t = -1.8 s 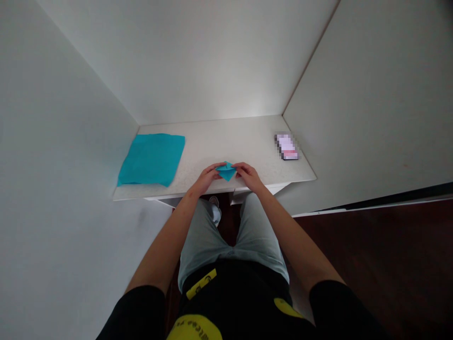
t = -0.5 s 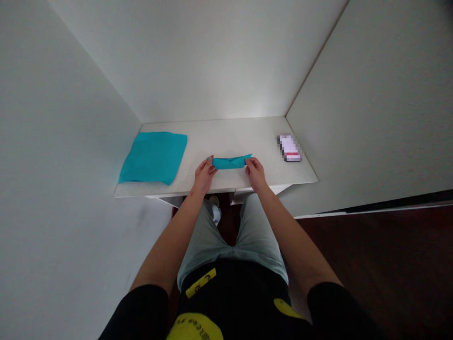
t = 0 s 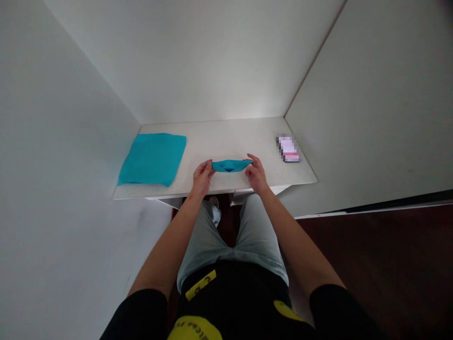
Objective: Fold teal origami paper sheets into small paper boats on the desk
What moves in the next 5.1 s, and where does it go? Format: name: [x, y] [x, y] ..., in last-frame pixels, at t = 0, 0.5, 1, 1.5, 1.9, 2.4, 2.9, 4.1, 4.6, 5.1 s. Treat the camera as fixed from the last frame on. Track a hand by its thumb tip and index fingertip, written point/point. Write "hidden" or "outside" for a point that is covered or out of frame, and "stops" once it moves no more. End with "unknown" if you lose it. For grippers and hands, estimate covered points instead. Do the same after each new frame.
teal paper boat: [231, 165] [233, 170] [237, 173] [240, 174] [244, 175] [260, 176] [263, 175] [271, 153] [268, 146] [267, 143]
teal origami paper sheet: [154, 159] [154, 159] [154, 159] [154, 159] [154, 159] [154, 159] [154, 159] [154, 159] [154, 158] [168, 167]
left hand: [211, 163]/[211, 163] [215, 164]/[214, 167] [234, 183]/[233, 172] [232, 182]/[233, 179] [234, 180]/[237, 174] [251, 178]/[249, 178] [255, 184]/[248, 186] [185, 176]/[179, 165] [163, 181]/[166, 178] [165, 153]/[162, 151]
right hand: [247, 165]/[246, 156] [247, 171]/[249, 167] [246, 174]/[248, 165] [246, 176]/[251, 171] [251, 176]/[249, 172] [255, 183]/[253, 180] [269, 172]/[266, 174] [286, 158]/[285, 160] [277, 155]/[276, 153] [257, 161]/[263, 148]

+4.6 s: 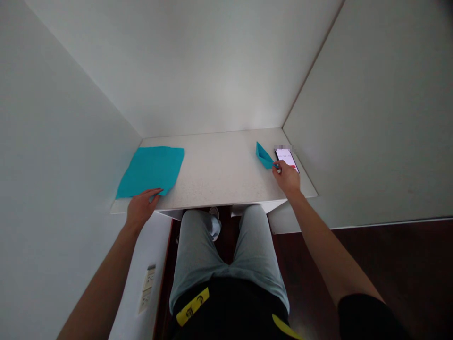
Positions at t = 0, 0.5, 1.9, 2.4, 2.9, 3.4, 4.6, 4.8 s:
teal origami paper sheet: [152, 171] [161, 183] [222, 184] [223, 182] [223, 181] [222, 176] [224, 188] [225, 188]
left hand: [159, 194]/[163, 190] [156, 172]/[155, 169] [222, 189]/[222, 176] [221, 169]/[220, 158] [222, 167]/[213, 154] [217, 162]/[210, 152] [210, 223]/[215, 197] [204, 218]/[214, 199]
right hand: [274, 167]/[273, 164] [251, 175]/[258, 162] [222, 187]/[222, 177] [224, 169]/[224, 161] [220, 161]/[228, 152] [222, 181]/[226, 168] [245, 218]/[236, 194] [248, 211]/[238, 196]

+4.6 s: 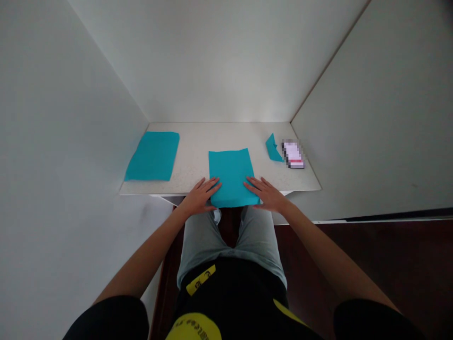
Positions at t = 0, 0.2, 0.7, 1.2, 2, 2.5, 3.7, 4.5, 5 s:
teal origami paper sheet: [232, 178] [233, 177] [233, 176] [232, 167] [235, 167] [234, 169] [233, 169] [233, 179] [234, 179]
left hand: [216, 210]/[222, 185] [210, 205]/[221, 187] [213, 185]/[215, 187] [213, 169]/[211, 171] [230, 176]/[230, 169] [230, 173]/[230, 162] [225, 167]/[220, 155] [220, 193]/[226, 187] [220, 179]/[218, 173]
right hand: [250, 207]/[243, 184] [253, 200]/[245, 186] [255, 194]/[248, 185] [252, 169]/[253, 170] [230, 189]/[230, 176] [234, 176]/[233, 164] [241, 168]/[247, 156] [250, 197]/[246, 184] [255, 179]/[255, 184]

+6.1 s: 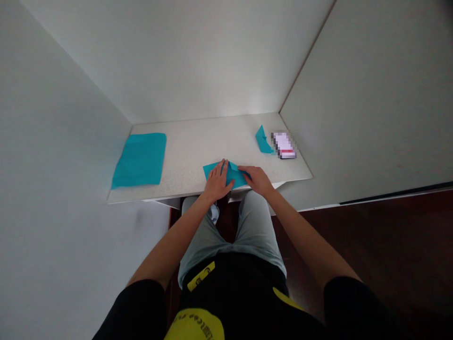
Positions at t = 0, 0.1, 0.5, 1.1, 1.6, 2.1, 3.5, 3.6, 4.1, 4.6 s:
teal origami paper sheet: [228, 175] [228, 175] [230, 175] [229, 174] [233, 175] [233, 171] [231, 167] [232, 168] [231, 184] [229, 174]
left hand: [233, 180]/[228, 161] [233, 180]/[229, 159] [234, 181]/[232, 165] [232, 185]/[231, 166] [230, 176]/[224, 165] [224, 181]/[226, 173] [225, 179]/[227, 170] [222, 178]/[227, 169] [224, 177]/[231, 177] [224, 188]/[224, 177]
right hand: [243, 175]/[235, 170] [242, 178]/[234, 174] [250, 175]/[247, 167] [226, 181]/[228, 166] [238, 187]/[241, 168] [241, 189]/[234, 177] [244, 185]/[245, 170] [242, 191]/[243, 176] [241, 179]/[234, 170] [236, 188]/[239, 170]

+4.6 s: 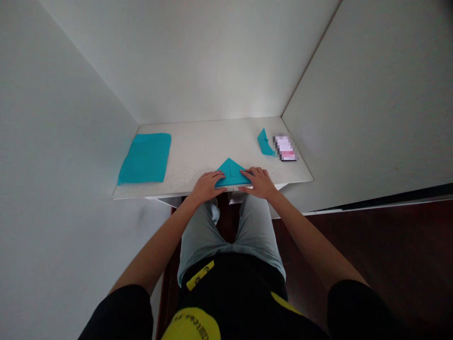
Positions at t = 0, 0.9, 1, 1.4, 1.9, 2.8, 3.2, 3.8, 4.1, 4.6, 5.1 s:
teal origami paper sheet: [231, 175] [229, 174] [229, 174] [230, 176] [231, 185] [232, 175] [233, 177] [230, 178] [226, 175] [223, 172] [224, 170]
left hand: [225, 188]/[226, 177] [231, 188]/[236, 177] [232, 190]/[235, 176] [223, 191]/[219, 172] [212, 193]/[218, 188] [219, 181]/[225, 179] [216, 188]/[221, 186] [217, 180]/[219, 179] [222, 181]/[219, 170] [216, 175]/[215, 165] [220, 178]/[214, 165]
right hand: [237, 188]/[240, 171] [240, 173]/[237, 166] [231, 184]/[229, 172] [241, 187]/[243, 171] [252, 188]/[247, 184] [237, 179]/[234, 174] [238, 184]/[234, 177] [229, 193]/[231, 178] [225, 199]/[227, 179] [239, 185]/[236, 183] [238, 174]/[240, 174]

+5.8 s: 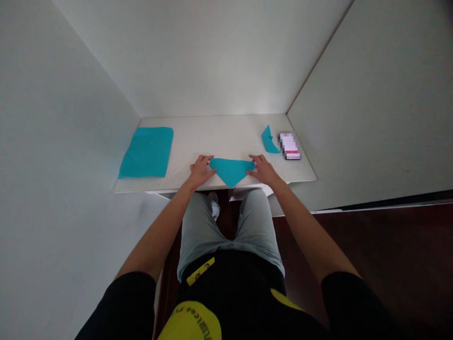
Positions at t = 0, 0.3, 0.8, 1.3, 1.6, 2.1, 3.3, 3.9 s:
left hand: [214, 170]/[214, 157] [216, 171]/[213, 160] [216, 167]/[218, 161] [220, 183]/[223, 173] [230, 189]/[233, 172] [224, 187]/[224, 172] [212, 170]/[213, 169] [222, 186]/[217, 172]
right hand: [247, 171]/[247, 157] [247, 172]/[246, 161] [247, 172]/[247, 167] [246, 176]/[242, 173] [230, 180]/[227, 171] [241, 185]/[245, 170] [219, 182]/[217, 170] [232, 167]/[228, 163]

